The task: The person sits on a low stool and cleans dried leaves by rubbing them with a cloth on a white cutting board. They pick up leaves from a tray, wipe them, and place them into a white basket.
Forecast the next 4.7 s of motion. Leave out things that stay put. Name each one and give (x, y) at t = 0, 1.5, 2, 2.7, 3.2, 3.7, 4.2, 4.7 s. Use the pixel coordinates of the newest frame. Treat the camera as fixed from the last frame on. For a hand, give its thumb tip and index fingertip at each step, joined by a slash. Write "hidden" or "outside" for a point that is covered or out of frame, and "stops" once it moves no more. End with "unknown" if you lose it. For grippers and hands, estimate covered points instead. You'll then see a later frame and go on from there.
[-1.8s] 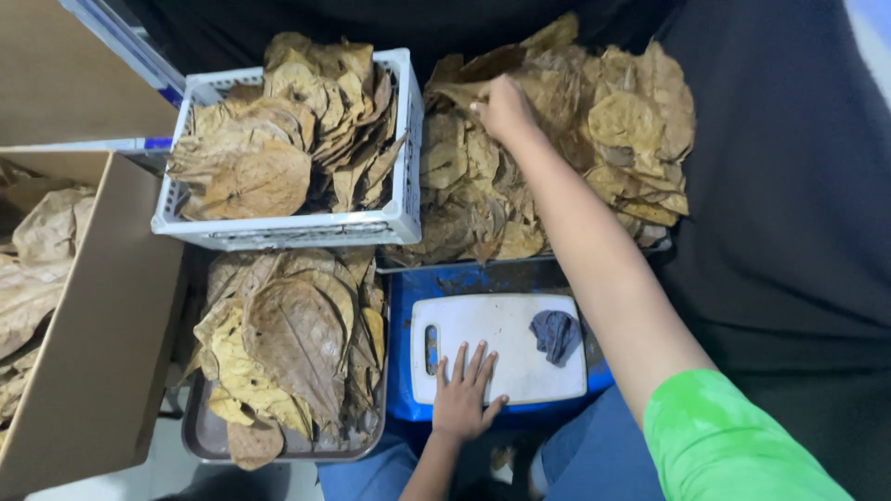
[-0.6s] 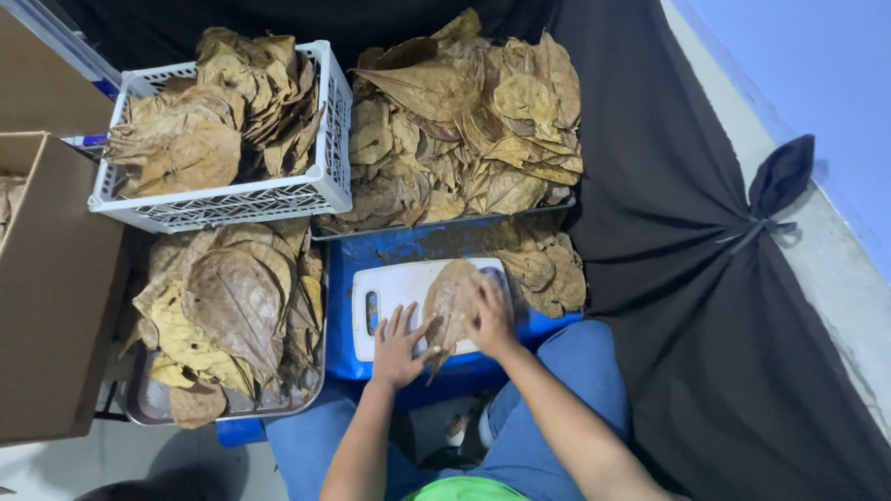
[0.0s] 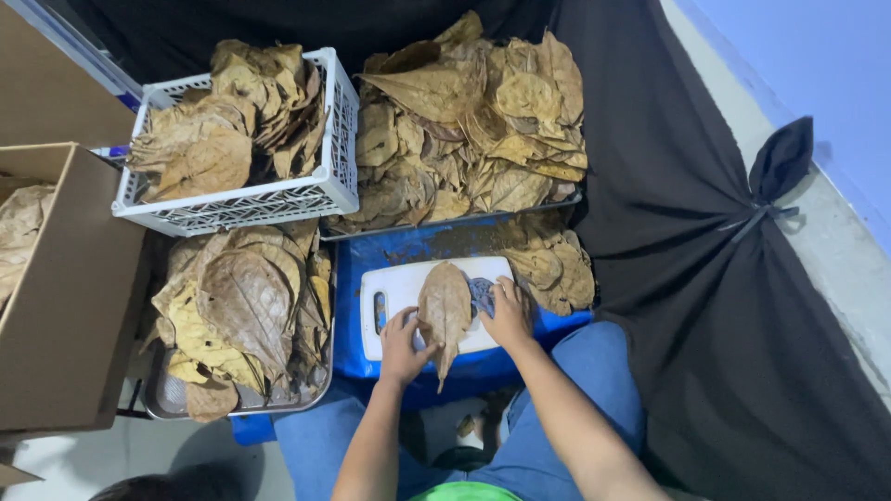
small dark blue cloth: (483, 295) (474, 298) (428, 330) (437, 272) (435, 297) (441, 328) (449, 272) (433, 337)
left hand: (439, 346)/(428, 331) (432, 342)/(422, 319) (434, 342)/(422, 313) (440, 342)/(411, 301) (436, 345)/(426, 313) stops
right hand: (482, 314)/(490, 293) (470, 313)/(465, 293) (435, 345)/(423, 325) (439, 283)/(432, 265) (440, 306)/(424, 293) (440, 331)/(429, 315) (444, 282)/(443, 263) (432, 348)/(422, 339)

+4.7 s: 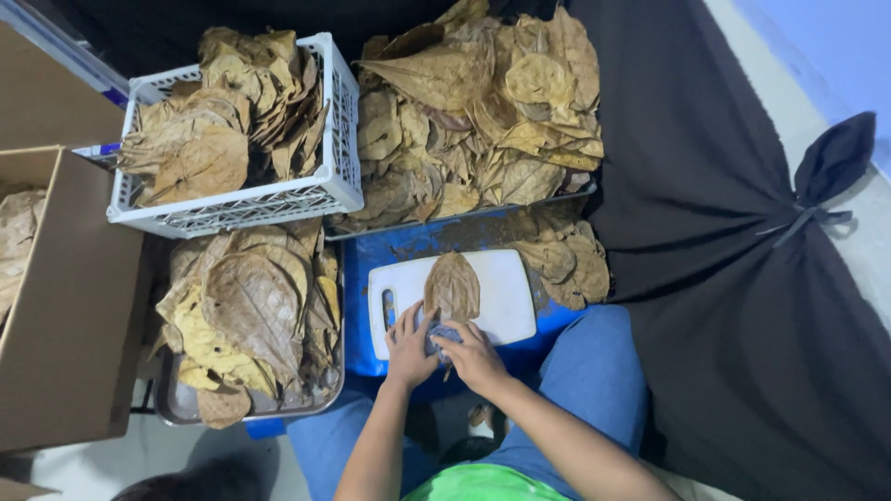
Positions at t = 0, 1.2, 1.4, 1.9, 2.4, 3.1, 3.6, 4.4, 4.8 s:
small dark blue cloth: (444, 337) (472, 308) (440, 335) (438, 296) (440, 268) (436, 328) (431, 271) (442, 339) (435, 296)
right hand: (444, 350)/(433, 340) (472, 316)/(468, 300) (440, 346)/(433, 330) (435, 306)/(430, 294) (444, 278)/(433, 265) (448, 344)/(429, 334) (435, 290)/(425, 276) (446, 351)/(435, 342) (435, 311)/(423, 298)

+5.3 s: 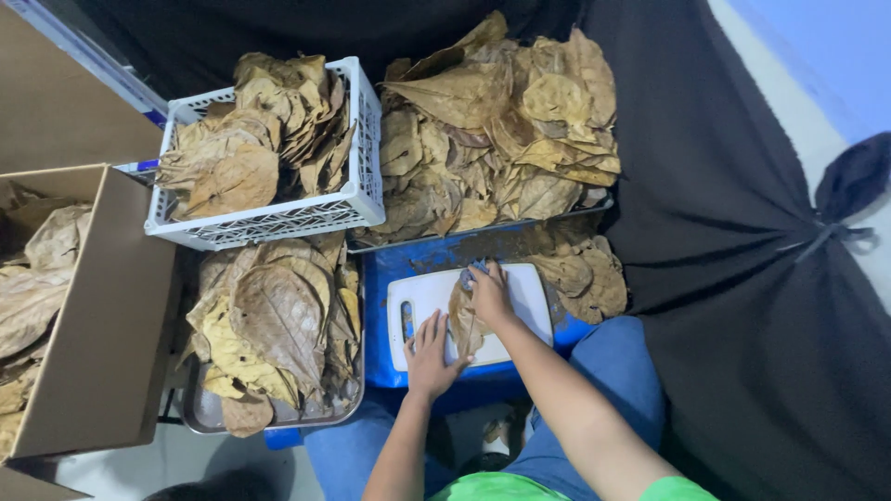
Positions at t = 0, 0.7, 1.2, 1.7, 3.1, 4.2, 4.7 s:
brown oval dried leaf: (468, 313) (484, 303) (473, 311) (484, 299) stops
small dark blue cloth: (475, 273) (461, 321) (472, 268) (464, 335) (464, 339) (502, 272) (466, 339)
left hand: (475, 357)/(446, 314) (474, 357)/(443, 312) (472, 353)/(465, 324) (464, 356)/(460, 324) (465, 355)/(459, 326) (472, 353)/(463, 320) (465, 353)/(458, 318)
right hand: (471, 279)/(469, 268) (462, 336)/(452, 328) (467, 284)/(463, 270) (466, 354)/(453, 339) (476, 360)/(452, 351) (502, 293)/(492, 271) (472, 364)/(455, 349)

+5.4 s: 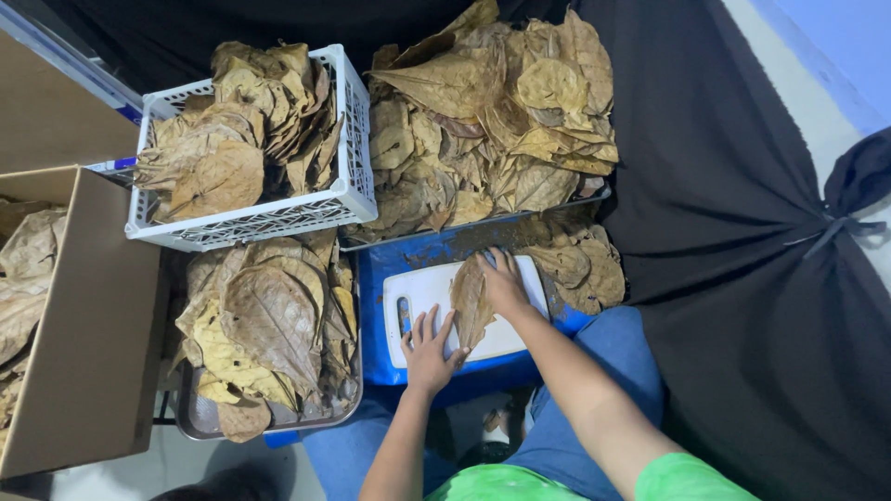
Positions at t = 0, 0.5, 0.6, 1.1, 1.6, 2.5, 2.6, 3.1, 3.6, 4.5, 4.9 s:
brown oval dried leaf: (472, 299) (480, 292) (480, 292) (473, 299) (474, 297) (477, 294) (476, 297) (479, 286) (481, 269) (483, 274) (481, 281)
small dark blue cloth: (491, 260) (464, 325) (464, 327) (472, 275) (474, 284) (461, 288) (460, 277) (467, 293) (464, 272) (478, 279) (492, 299)
left hand: (468, 347)/(454, 312) (463, 350)/(454, 323) (461, 348)/(455, 317) (468, 348)/(450, 310) (468, 349)/(455, 315) (469, 347)/(444, 308) (468, 346)/(445, 308) (470, 341)/(459, 313) (467, 322)/(456, 294) (473, 329)/(464, 300) (475, 335)/(464, 306)
right hand: (487, 277)/(479, 256) (466, 346)/(447, 332) (463, 353)/(446, 334) (469, 293)/(460, 274) (482, 296)/(458, 279) (463, 301)/(454, 283) (461, 291)/(453, 273) (470, 303)/(452, 293) (458, 287)/(447, 268) (478, 288)/(465, 283) (486, 318)/(476, 294)

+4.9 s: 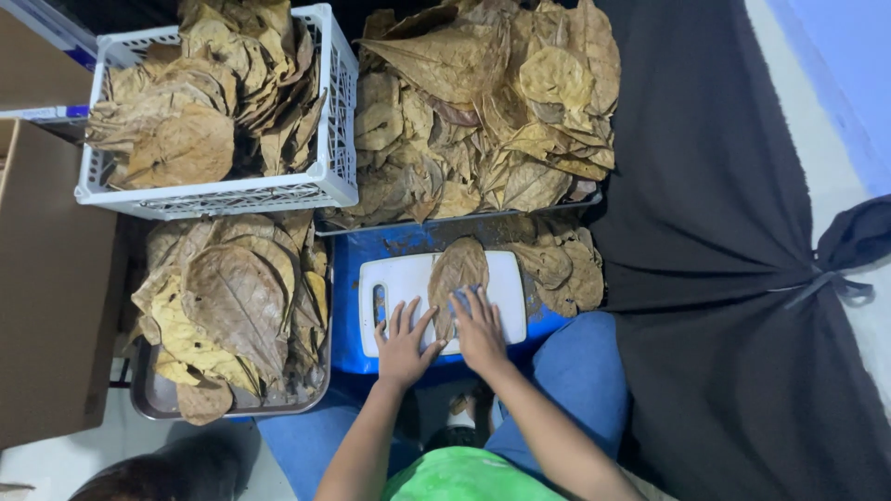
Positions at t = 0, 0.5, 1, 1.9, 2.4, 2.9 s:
brown oval dried leaf: (457, 283) (447, 282) (457, 294) (453, 302) (461, 295) (459, 298)
small dark blue cloth: (466, 302) (466, 260) (451, 328) (467, 263) (444, 331) (447, 279)
left hand: (445, 340)/(437, 308) (443, 343)/(437, 311) (438, 346)/(431, 331) (451, 349)/(439, 306) (448, 351)/(437, 305) (454, 347)/(426, 298)
right hand: (458, 321)/(450, 295) (463, 276)/(455, 252) (458, 341)/(436, 327) (465, 284)/(456, 258) (447, 349)/(430, 328) (446, 296)/(434, 275)

